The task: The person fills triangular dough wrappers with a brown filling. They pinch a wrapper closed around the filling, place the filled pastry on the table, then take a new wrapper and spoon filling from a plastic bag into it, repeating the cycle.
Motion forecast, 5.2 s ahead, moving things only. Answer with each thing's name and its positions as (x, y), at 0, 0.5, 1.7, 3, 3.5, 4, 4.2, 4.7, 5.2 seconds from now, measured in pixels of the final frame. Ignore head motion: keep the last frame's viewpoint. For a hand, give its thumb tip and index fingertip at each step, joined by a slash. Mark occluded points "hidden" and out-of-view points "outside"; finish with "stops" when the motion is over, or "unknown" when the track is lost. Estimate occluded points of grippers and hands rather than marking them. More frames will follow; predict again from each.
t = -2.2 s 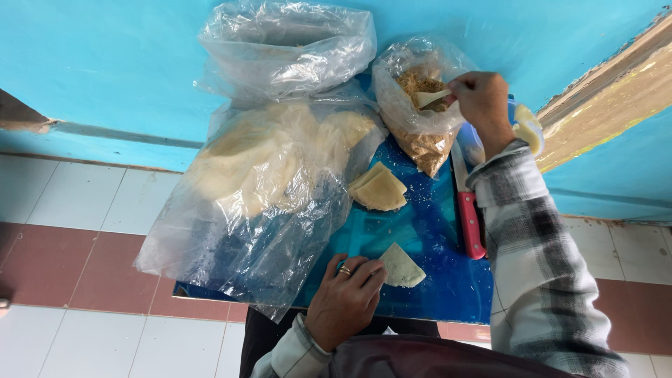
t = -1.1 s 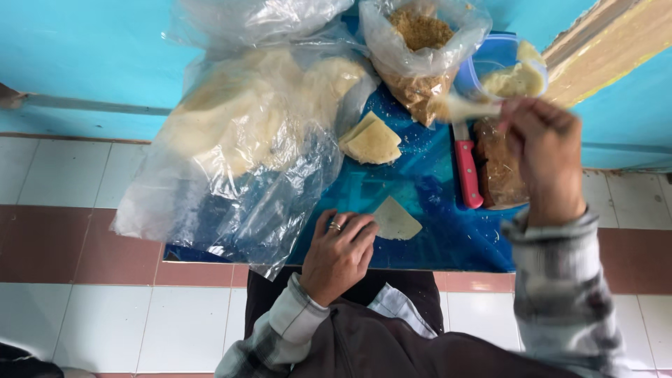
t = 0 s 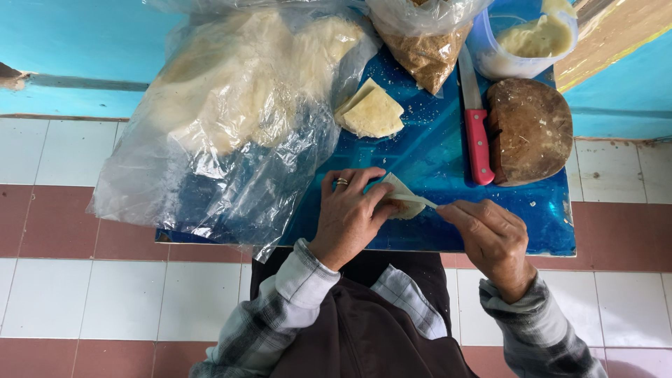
small cream plastic spoon: (413, 198) (434, 174) hidden hidden hidden hidden hidden hidden hidden
left hand: (394, 209)/(388, 191) (370, 213)/(370, 191) (378, 208)/(371, 206) (378, 209)/(371, 202) (379, 210)/(373, 204) (381, 208)/(373, 201) (380, 205)/(371, 202) (386, 205)/(377, 206) (388, 209)/(384, 197)
right hand: (453, 215)/(444, 207) (487, 164)/(476, 162) (528, 70)/(526, 63) (516, 92)/(525, 72) (543, 76)/(533, 59) (431, 203)/(402, 182) (449, 189)/(424, 176) (425, 212)/(434, 204) (418, 210)/(424, 206)

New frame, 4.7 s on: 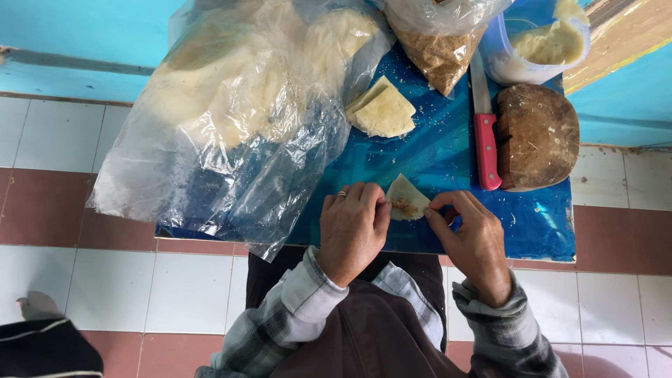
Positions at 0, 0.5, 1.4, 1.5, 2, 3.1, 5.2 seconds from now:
left hand: (388, 204)/(379, 205) (389, 209)/(387, 196) (388, 207)/(394, 200) (390, 203)/(396, 193) (392, 193)/(390, 185) (396, 196)/(400, 187) (378, 156)/(381, 138)
right hand: (426, 212)/(435, 205) (419, 210)/(425, 206) (404, 220)/(405, 204) (406, 208)/(407, 196) (407, 212)/(406, 199) (408, 189)/(417, 178) unknown

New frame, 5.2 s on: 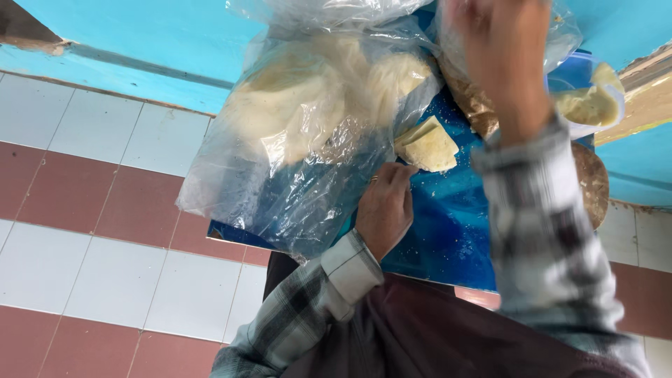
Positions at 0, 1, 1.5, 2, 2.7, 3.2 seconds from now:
triangular dough wrapper: hidden (439, 130) (435, 219) (471, 186) (432, 234) (432, 234)
left hand: (407, 185)/(414, 168) (403, 184)/(411, 153) (405, 194)/(417, 175) (401, 224)/(410, 213) (402, 252)/(410, 246) (403, 251)/(412, 245)

